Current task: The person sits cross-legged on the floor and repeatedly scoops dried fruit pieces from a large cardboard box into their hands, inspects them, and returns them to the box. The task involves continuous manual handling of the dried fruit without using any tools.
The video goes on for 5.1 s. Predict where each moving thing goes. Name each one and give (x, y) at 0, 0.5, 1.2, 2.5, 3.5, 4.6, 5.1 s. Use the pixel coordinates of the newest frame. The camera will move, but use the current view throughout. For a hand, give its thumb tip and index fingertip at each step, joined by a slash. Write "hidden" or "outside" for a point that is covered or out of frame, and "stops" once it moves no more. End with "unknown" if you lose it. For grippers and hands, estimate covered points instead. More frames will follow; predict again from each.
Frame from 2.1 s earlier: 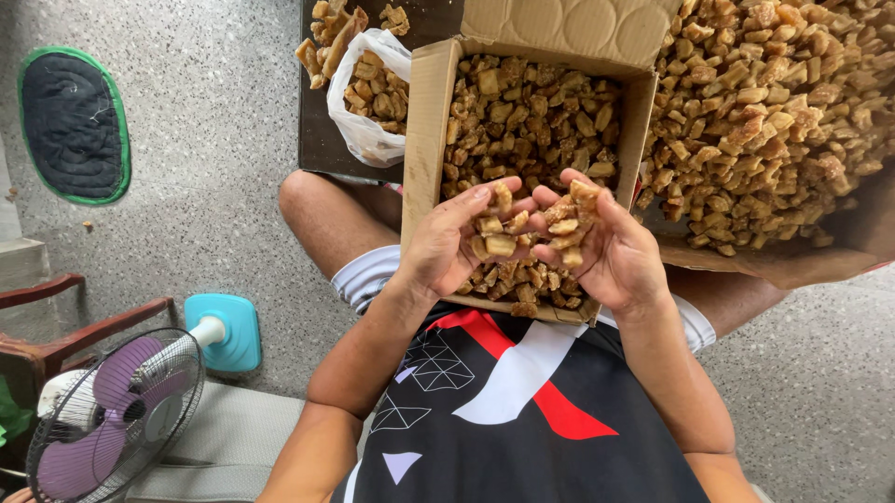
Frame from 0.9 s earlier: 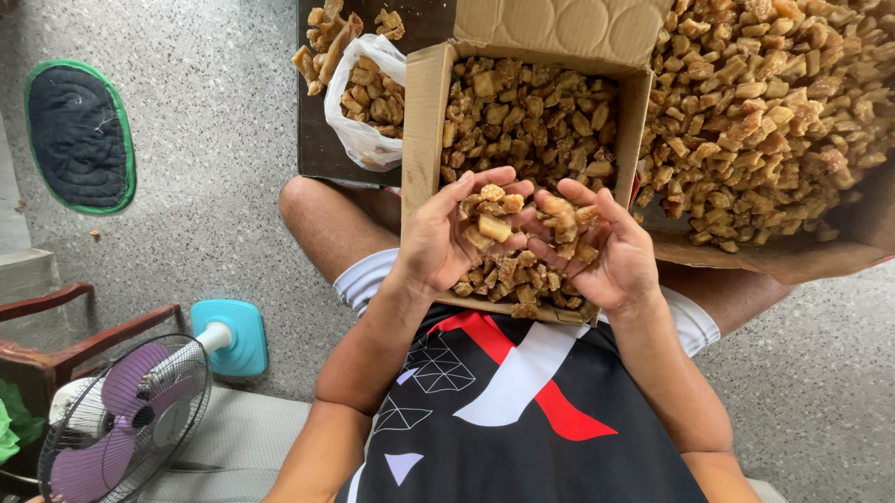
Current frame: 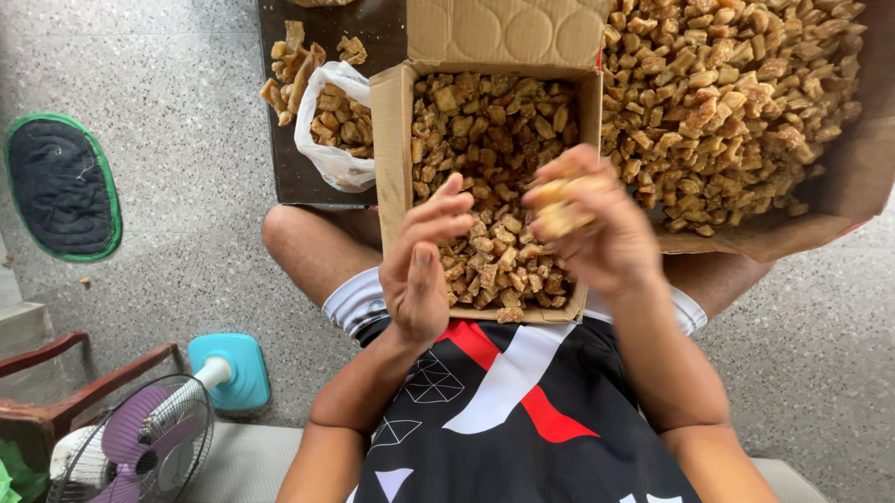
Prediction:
handful of dried fruit pieces: hidden hidden hidden (508, 227) (493, 231) (501, 228) (491, 221)
left hand: (425, 248)/(465, 221) (520, 292)/(514, 220) (463, 206)/(461, 187) (434, 199)/(471, 195) (461, 214)/(485, 207) (440, 214)/(453, 192) (432, 198)/(453, 177)
right hand: (579, 190)/(576, 164) (548, 183)/(556, 130) (483, 171)/(488, 110) (577, 177)/(542, 170) (508, 218)/(506, 213) (555, 185)/(516, 174) (540, 197)/(511, 175)

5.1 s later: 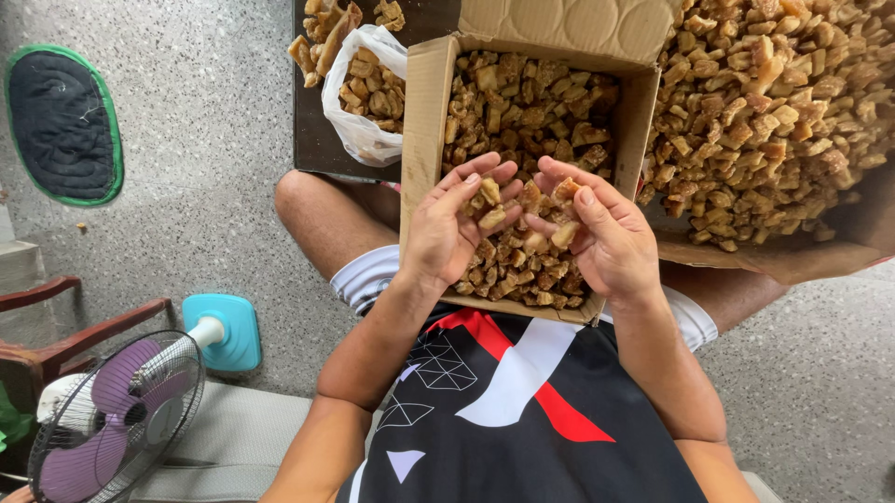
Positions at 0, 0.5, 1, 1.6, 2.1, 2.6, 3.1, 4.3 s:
handful of dried fruit pieces: (529, 210) (530, 207) (547, 225) (595, 217) hidden hidden hidden hidden
handful of dried fruit pieces: hidden hidden hidden hidden hidden (521, 191) (517, 201) (527, 213)
left hand: (469, 179)/(492, 159) (462, 171)/(497, 153) (537, 221)/(548, 201) (562, 265)/(584, 248) (509, 284)/(517, 199) (524, 183)/(517, 163) (496, 180)/(508, 169) (480, 174)/(518, 166)
right hand: (588, 190)/(558, 164) (600, 179)/(562, 161) (583, 184)/(557, 184) (613, 183)/(594, 183) (625, 236)/(650, 164) (527, 228)/(523, 153) (520, 216)/(529, 168) (593, 196)/(567, 186)

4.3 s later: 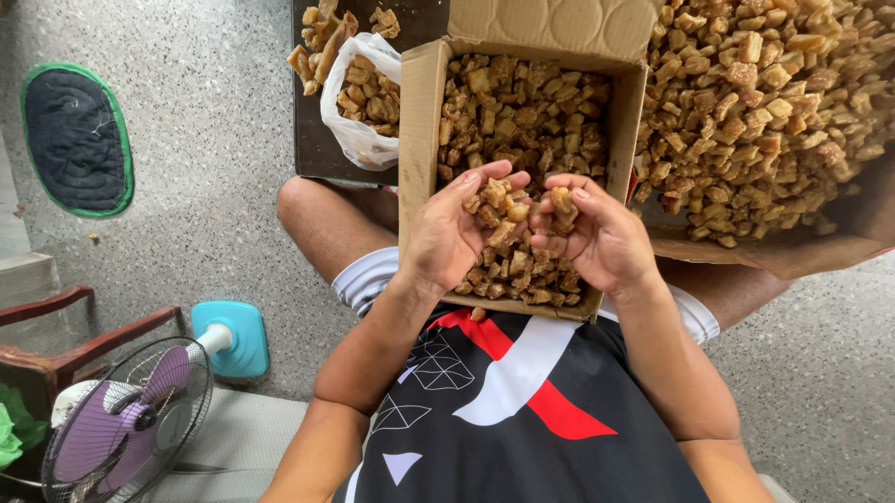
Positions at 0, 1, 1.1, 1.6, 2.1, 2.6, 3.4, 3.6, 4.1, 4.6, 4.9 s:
handful of dried fruit pieces: (517, 211) (529, 220) (537, 216) (553, 199) (559, 207) (563, 209) (547, 236) (550, 237) (558, 242) (624, 218) hidden
left hand: (469, 174)/(506, 165) (498, 199)/(523, 164) (505, 208)/(524, 169) (566, 240)/(562, 209) (561, 247)/(559, 218) (554, 248)/(563, 223) (529, 255)/(531, 211) (515, 241)/(523, 211) (533, 257)/(532, 240) (522, 226)/(524, 213) (493, 187)/(501, 174)
right hand: (583, 192)/(557, 184) (566, 187)/(531, 173) (572, 182)/(533, 172) (604, 179)/(567, 162) (608, 186)/(573, 170) (611, 185)/(580, 175) (548, 242)/(551, 216) (540, 249)/(540, 228) (547, 237)/(541, 228) (650, 185)/(631, 190) (686, 168)/(679, 149)

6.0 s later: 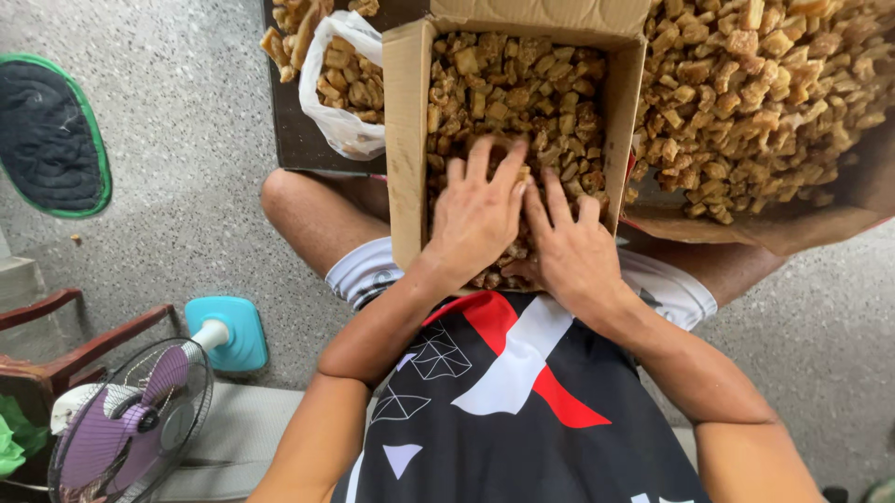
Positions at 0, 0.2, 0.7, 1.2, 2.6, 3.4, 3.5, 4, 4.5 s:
handful of dried fruit pieces: hidden hidden (518, 164) (523, 202) (753, 94) hidden hidden hidden hidden
left hand: (520, 187)/(521, 144) (512, 177)/(511, 160) (502, 156)/(513, 146) (478, 179)/(508, 166) (475, 190)/(481, 168) (493, 208)/(476, 152) (501, 198)/(485, 145) (483, 166)/(513, 154) (469, 176)/(498, 161)
right hand: (510, 268)/(528, 186) (513, 244)/(527, 162) (507, 186)/(515, 134) (579, 182)/(546, 162) (777, 69)/(790, 36) (497, 220)/(499, 144) (505, 204)/(502, 142) (590, 146)/(537, 144) (585, 170)/(550, 149)

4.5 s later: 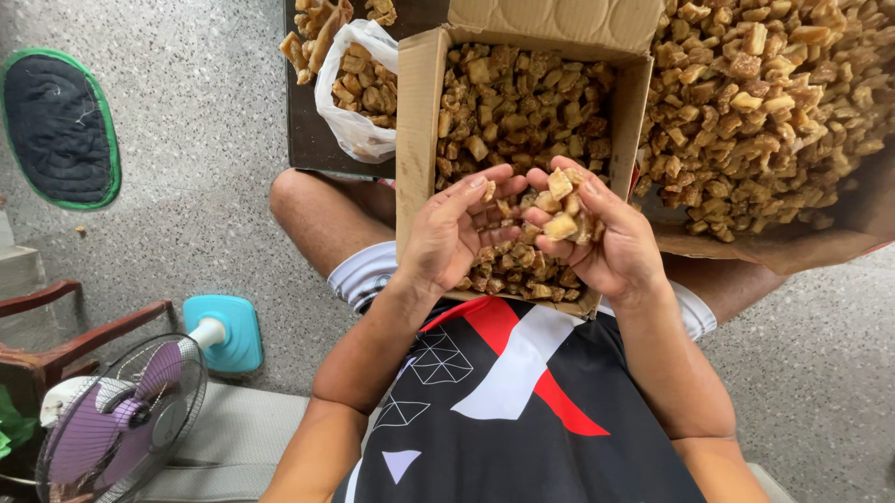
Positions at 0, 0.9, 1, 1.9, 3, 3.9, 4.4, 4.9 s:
handful of dried fruit pieces: (557, 208) (588, 215) (699, 159) hidden hidden hidden hidden hidden
handful of dried fruit pieces: hidden hidden hidden hidden (536, 204) (536, 207) (547, 219) (744, 134)
left hand: (477, 181)/(506, 168) (498, 210)/(510, 178) (482, 203)/(494, 173) (516, 204)/(511, 143) (464, 170)/(504, 164) (487, 190)/(505, 160) (524, 225)/(554, 194) (466, 212)/(476, 184)
right hand: (592, 181)/(557, 159) (623, 186)/(594, 175) (747, 142)/(710, 128) (524, 217)/(525, 142) (593, 183)/(563, 160) (579, 181)/(559, 170) (576, 177)/(539, 171) (767, 97)/(766, 84)

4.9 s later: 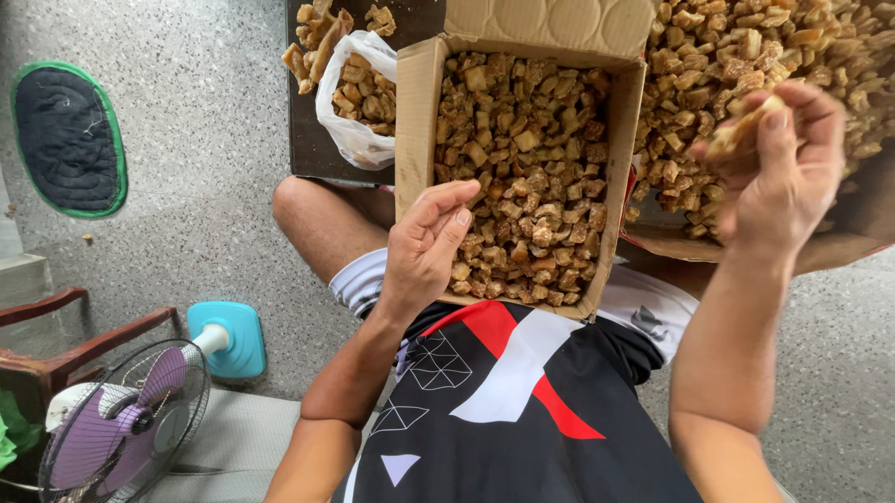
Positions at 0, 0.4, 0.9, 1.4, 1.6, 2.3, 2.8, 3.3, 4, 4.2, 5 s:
handful of dried fruit pieces: hidden hidden hidden (536, 186) (539, 214) (544, 214) (540, 218) (540, 226) (602, 213) (768, 140) hidden
left hand: (465, 214)/(474, 186) (505, 258)/(501, 217) (502, 249)/(498, 228) (492, 193)/(511, 169) (484, 196)/(517, 188) (476, 205)/(495, 183) (446, 191)/(482, 164) (425, 183)/(481, 161) (447, 202)/(490, 176) (506, 262)/(511, 213) (513, 210)/(507, 158)
right hand: (763, 98)/(762, 86) (531, 245)/(528, 156) (510, 228)/(514, 163) (527, 202)/(527, 173) (566, 196)/(541, 178) (598, 178)/(548, 165) (601, 184)/(553, 176) (591, 188)/(538, 182) (652, 174)/(610, 186) (798, 119)/(789, 94) (516, 220)/(524, 158)

